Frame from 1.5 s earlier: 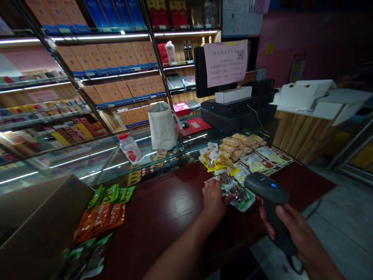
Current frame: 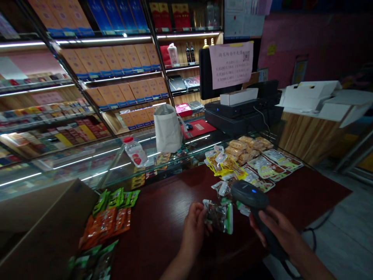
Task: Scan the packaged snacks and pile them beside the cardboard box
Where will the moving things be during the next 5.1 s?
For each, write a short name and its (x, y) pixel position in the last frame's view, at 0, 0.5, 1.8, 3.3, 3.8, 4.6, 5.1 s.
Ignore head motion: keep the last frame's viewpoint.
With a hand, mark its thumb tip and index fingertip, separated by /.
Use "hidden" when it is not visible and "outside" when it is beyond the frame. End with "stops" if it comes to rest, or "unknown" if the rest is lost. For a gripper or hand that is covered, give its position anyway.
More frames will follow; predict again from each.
black handheld barcode scanner: (256, 210) (218, 216) (210, 225) outside outside outside (323, 268)
clear snack packet with green edge: (218, 215) (187, 208) (178, 202) outside (104, 261) stops
left hand: (207, 207)/(205, 211) (179, 212)/(180, 206) (170, 209)/(167, 212) outside outside (237, 208)/(237, 196) (237, 197)/(231, 187)
right hand: (255, 209)/(252, 220) (215, 218)/(218, 227) (206, 229)/(210, 238) outside outside outside outside

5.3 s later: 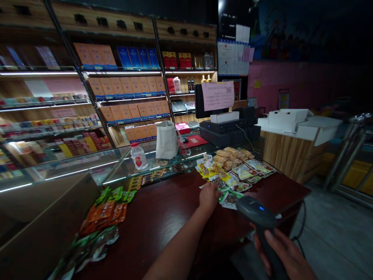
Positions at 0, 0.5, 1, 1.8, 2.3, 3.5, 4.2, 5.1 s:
black handheld barcode scanner: (262, 226) (266, 231) (253, 225) (208, 171) (193, 195) (197, 198) (198, 196) (241, 185)
clear snack packet with green edge: (217, 187) (218, 185) (208, 193) (172, 197) (166, 191) (154, 196) (101, 243) (100, 242)
left hand: (219, 192)/(217, 190) (218, 181)/(211, 175) (201, 192)/(200, 189) (168, 201)/(165, 202) (163, 198)/(160, 202) (152, 208)/(148, 211) (95, 261)/(96, 251) (220, 194)/(212, 186)
right hand: (263, 229)/(255, 246) (268, 238)/(260, 254) (253, 227)/(248, 240) (207, 173)/(203, 176) (191, 194)/(192, 203) (194, 195)/(193, 200) (196, 194)/(195, 199) (241, 182)/(235, 190)

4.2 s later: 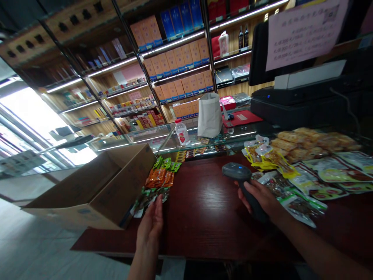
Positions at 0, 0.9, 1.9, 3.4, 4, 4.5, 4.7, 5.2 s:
black handheld barcode scanner: (245, 185) (338, 196) (269, 187) (236, 185) (239, 188) (238, 189) (239, 188) (245, 182)
clear snack packet with green edge: (273, 182) (269, 178) (209, 178) (206, 175) (194, 174) (143, 195) (148, 196) (149, 194)
left hand: (154, 206)/(154, 199) (275, 187)/(263, 173) (206, 176)/(206, 173) (198, 175)/(197, 177) (188, 177)/(185, 181) (135, 202)/(130, 205) (140, 201)/(137, 205) (140, 203)/(131, 212)
right hand: (243, 183)/(239, 186) (342, 193)/(317, 198) (267, 185)/(260, 186) (233, 184)/(235, 193) (236, 185)/(232, 188) (236, 187)/(233, 192) (237, 187)/(236, 192) (244, 180)/(240, 182)

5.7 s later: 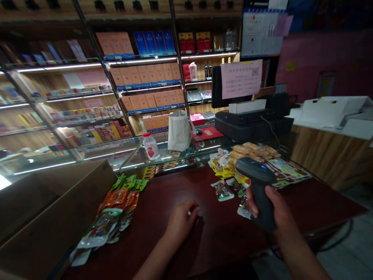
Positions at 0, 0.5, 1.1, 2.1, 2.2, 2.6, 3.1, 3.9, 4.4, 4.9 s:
black handheld barcode scanner: (259, 187) (291, 214) (253, 215) (211, 212) (210, 213) (211, 213) (212, 215) (224, 236) hidden hidden
clear snack packet with green edge: (223, 190) (222, 189) (199, 197) (183, 197) (183, 195) (184, 194) (185, 193) (173, 195) (94, 229) (105, 229)
left hand: (198, 208)/(200, 209) (223, 192)/(217, 185) (194, 193)/(192, 194) (176, 194)/(174, 195) (175, 194)/(174, 195) (177, 194)/(176, 195) (177, 196)/(176, 196) (164, 203)/(164, 202) (77, 244)/(72, 246) (93, 238)/(92, 249)
right hand: (263, 186)/(250, 187) (298, 211)/(277, 208) (254, 210)/(243, 212) (207, 210)/(207, 220) (207, 212)/(207, 222) (208, 213)/(207, 222) (210, 215)/(208, 224) (223, 239)/(218, 241) unknown

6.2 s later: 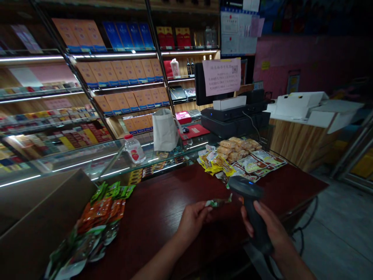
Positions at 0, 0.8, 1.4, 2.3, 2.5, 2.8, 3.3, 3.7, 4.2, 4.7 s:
black handheld barcode scanner: (251, 205) (201, 200) (203, 201) (198, 211) (199, 212) (201, 217) (208, 228) (212, 230) (213, 230) (226, 207)
clear snack packet with green edge: (218, 202) (186, 209) (181, 199) (175, 194) (175, 193) (176, 194) (175, 197) (136, 224) (79, 255) (84, 248)
left hand: (211, 207)/(215, 215) (174, 208)/(183, 196) (173, 202)/(171, 204) (167, 198)/(166, 199) (167, 198)/(165, 200) (167, 200)/(166, 202) (169, 201)/(165, 202) (129, 242)/(122, 248) (68, 271)/(69, 266) (137, 221)/(138, 234)
right hand: (251, 201)/(240, 201) (199, 199)/(197, 205) (201, 199)/(199, 203) (195, 211)/(194, 221) (196, 211)/(196, 223) (199, 218)/(199, 229) (206, 229)/(206, 242) (212, 232)/(208, 240) (213, 231)/(209, 243) (228, 208)/(222, 217)

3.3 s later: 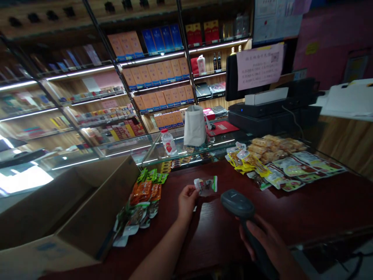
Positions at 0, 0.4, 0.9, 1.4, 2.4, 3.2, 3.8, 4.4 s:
black handheld barcode scanner: (245, 220) (248, 224) (249, 223) (263, 204) (306, 195) (268, 201) (244, 193) (240, 193)
clear snack packet with green edge: (206, 186) (174, 203) (135, 217) (137, 214) stops
clear snack packet with green edge: (259, 180) (259, 180) (259, 180) (259, 180) hidden (215, 186) (212, 185) (218, 190)
left hand: (201, 189)/(197, 189) (170, 216)/(165, 219) (130, 226)/(131, 222) (177, 200)/(177, 211) unknown
right hand: (244, 220)/(242, 233) (249, 224)/(242, 232) (250, 225)/(244, 235) (268, 205)/(258, 213) (309, 191)/(294, 191) (269, 197)/(259, 198) (243, 189)/(237, 191) (231, 193)/(234, 196)

